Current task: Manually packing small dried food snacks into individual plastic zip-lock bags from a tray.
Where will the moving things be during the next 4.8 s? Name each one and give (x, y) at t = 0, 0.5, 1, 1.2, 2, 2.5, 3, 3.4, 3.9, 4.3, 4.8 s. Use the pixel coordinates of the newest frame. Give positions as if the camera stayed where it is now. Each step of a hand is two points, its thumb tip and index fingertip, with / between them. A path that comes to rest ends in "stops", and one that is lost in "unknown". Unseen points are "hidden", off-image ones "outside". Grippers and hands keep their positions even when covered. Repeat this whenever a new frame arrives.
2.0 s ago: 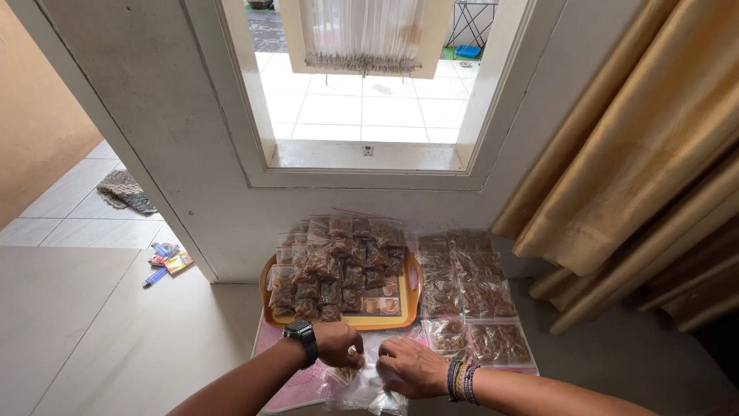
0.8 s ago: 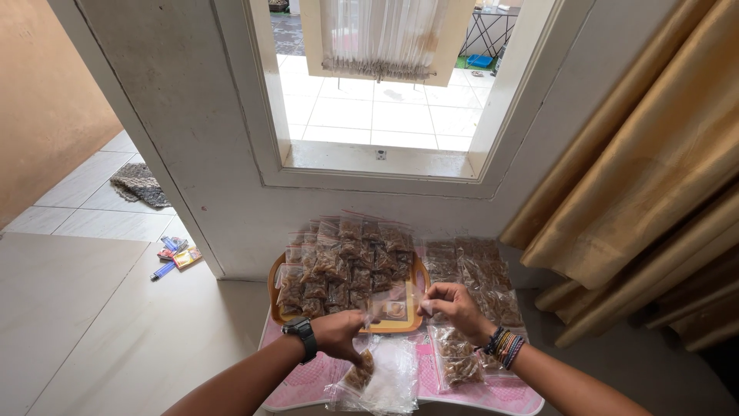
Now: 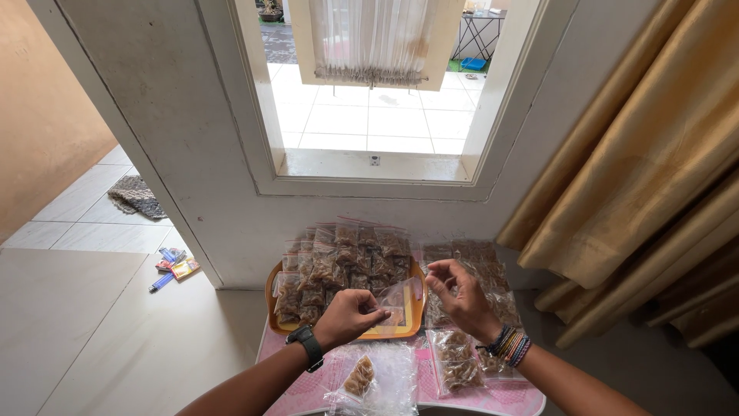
clear zip-lock bag: (400, 297) (398, 284) (387, 297) (391, 305) (388, 272) (382, 272) (384, 268) (382, 274) (382, 290) stops
small packet of brown snacks: hidden hidden hidden hidden hidden (397, 249) (435, 257) (428, 280) (425, 292) (413, 300) (412, 304)
left hand: (387, 315)/(376, 319) (396, 324)/(382, 320) (385, 314)/(372, 277) (378, 313)/(376, 309) (364, 281)/(364, 271) (359, 281)/(360, 272) (360, 281)/(361, 271) (364, 287)/(365, 277) (371, 296)/(373, 285) (374, 301)/(376, 292) (372, 300)/(375, 296)
right hand: (430, 281)/(428, 272) (401, 305)/(403, 296) (418, 322)/(410, 316) (414, 315)/(413, 311) (427, 291)/(421, 280) (410, 272)/(392, 252) (433, 263)/(435, 244) (432, 285)/(426, 279) (427, 292)/(421, 278) (425, 308)/(413, 282) (427, 308)/(414, 291)

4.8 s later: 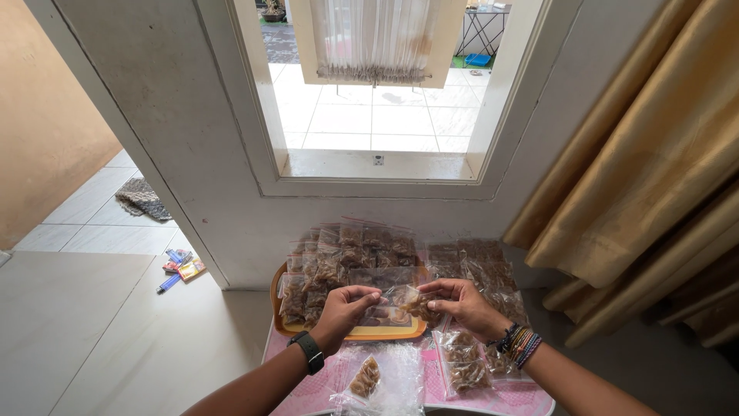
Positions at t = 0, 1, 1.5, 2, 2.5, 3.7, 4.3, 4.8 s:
small packet of brown snacks: (417, 303) (419, 301) (408, 305) (402, 305) stops
left hand: (377, 299)/(380, 295) (383, 301)/(385, 293) (386, 300)/(389, 292) (388, 295)/(399, 304) (389, 296)/(401, 309) (392, 310)/(402, 310) (395, 318)/(399, 308) (394, 314)/(401, 303)
right hand: (432, 307)/(419, 290) (423, 306)/(420, 291) (417, 310)/(409, 293) (421, 308)/(410, 290) (421, 311)/(406, 298) (422, 307)/(409, 292) stops

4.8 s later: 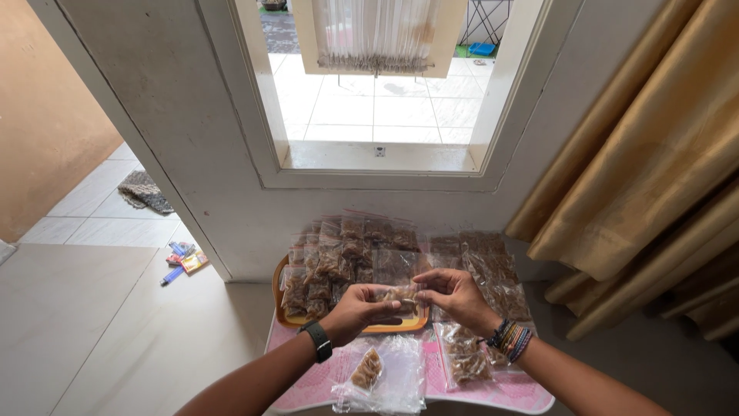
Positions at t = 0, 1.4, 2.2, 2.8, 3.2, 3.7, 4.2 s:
clear zip-lock bag: (398, 283) (386, 254) (378, 255) (376, 254) (381, 264) (386, 277) (389, 283)
small packet of brown snacks: (400, 297) (373, 273) (372, 275) (366, 271) (370, 282) (376, 294) (382, 302)
small packet of brown snacks: hidden hidden hidden (421, 260) (447, 257) (448, 277) (439, 287)
left hand: (395, 307)/(403, 296) (378, 281)/(381, 272) (377, 285)/(381, 267) (370, 276)/(370, 255) (375, 286)/(373, 258) (383, 299)/(383, 266) (389, 307)/(391, 272)
right hand: (422, 298)/(415, 282) (425, 287)/(421, 267) (407, 292)/(388, 273) (423, 271)/(423, 250) (449, 260)/(448, 247) (445, 282)/(446, 269) (436, 287)/(432, 279)

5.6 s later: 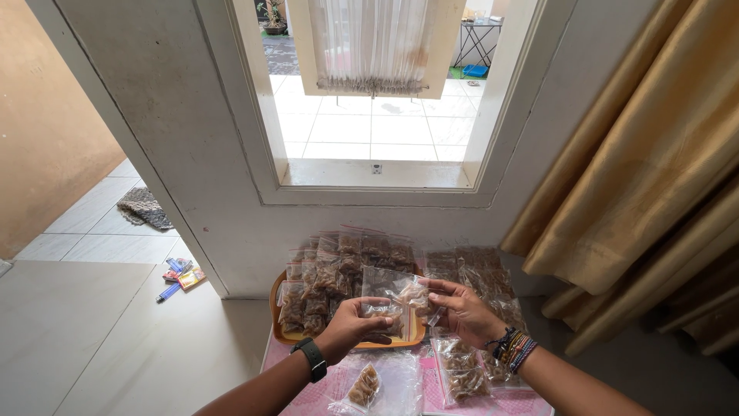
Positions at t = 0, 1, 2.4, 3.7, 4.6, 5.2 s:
clear zip-lock bag: (390, 300) (393, 304) (393, 315) (392, 310) stops
small packet of brown snacks: (416, 296) (409, 302) (398, 308) (388, 304) stops
left hand: (390, 322)/(390, 303) (380, 297)/(394, 309) (381, 292)/(402, 312) (387, 303)/(393, 315) (385, 311)/(390, 312) (388, 315)/(390, 312)
right hand: (433, 299)/(420, 281) (438, 279)/(409, 291) (417, 321)/(396, 310) (421, 317)/(404, 300) stops

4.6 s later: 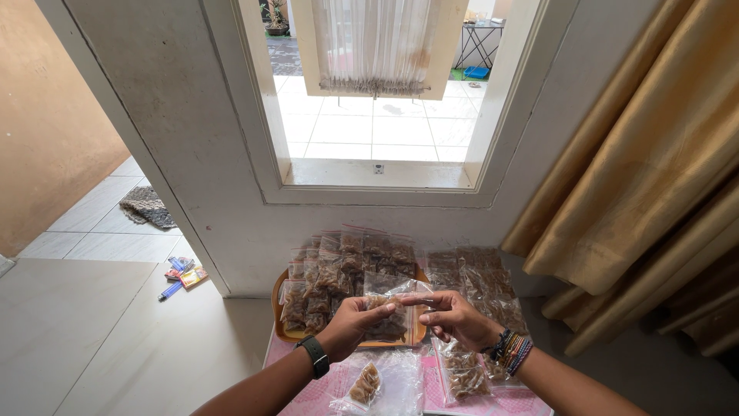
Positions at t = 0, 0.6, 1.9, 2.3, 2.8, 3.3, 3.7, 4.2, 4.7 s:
clear zip-lock bag: (395, 307) (393, 307) (392, 307) (391, 305) (384, 297) (371, 269) stops
small packet of brown snacks: (388, 326) (387, 327) (385, 327) (386, 325) (382, 319) (366, 291) stops
small packet of brown snacks: (386, 303) (385, 303) (388, 302) (383, 301) (375, 296) (350, 273) (353, 275) stops
left hand: (387, 310)/(391, 311) (390, 313)/(391, 311) (380, 293)/(387, 311) (390, 313)/(390, 308) (385, 305)/(387, 301) (359, 278)/(363, 276) (360, 280)/(367, 278) (364, 284)/(370, 282) (363, 283)/(366, 284)
right hand: (423, 321)/(405, 303) (422, 322)/(407, 304) (421, 325)/(405, 306) (421, 325)/(406, 306) (422, 318)/(409, 302) (423, 319)/(417, 313) (410, 303)/(397, 290) (371, 310)/(371, 269) (386, 291)/(380, 289)

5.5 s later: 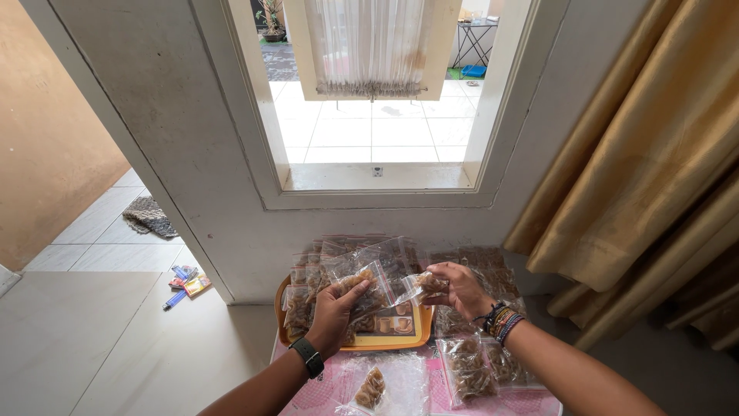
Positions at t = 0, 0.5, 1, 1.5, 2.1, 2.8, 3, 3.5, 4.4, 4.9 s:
clear zip-lock bag: (374, 276) (378, 278) (379, 283) (381, 287) (382, 290) (382, 296) (382, 296) (384, 300) (388, 306) (388, 306)
small packet of brown snacks: (369, 299) (372, 301) (374, 304) (375, 308) (376, 311) (376, 315) (377, 315) (380, 319) (383, 325) (382, 325)
small packet of brown snacks: (356, 281) (357, 281) (361, 286) (363, 288) (364, 291) (367, 293) (367, 293) (372, 296) (375, 302) (374, 302)
small packet of brown snacks: (426, 283) (441, 281) (447, 279) (447, 278) (447, 280) (442, 282) (438, 286) (431, 291) (419, 300) (410, 297)
left hand: (363, 286)/(368, 286) (365, 286)/(368, 286) (366, 291)/(371, 291) (368, 293)/(372, 293) (371, 297)/(373, 296) (374, 299)/(378, 297) (374, 299)/(377, 297) (380, 303)/(384, 295) (383, 305)/(385, 306) (383, 303)/(388, 299)
right hand: (432, 268)/(426, 273) (440, 281)/(440, 274) (445, 275)/(443, 276) (445, 284)/(442, 278) (446, 275)/(437, 275) (442, 292)/(438, 276) (442, 293)/(434, 274) (436, 295)/(432, 284) (432, 299)/(420, 285) (424, 299)/(416, 281)

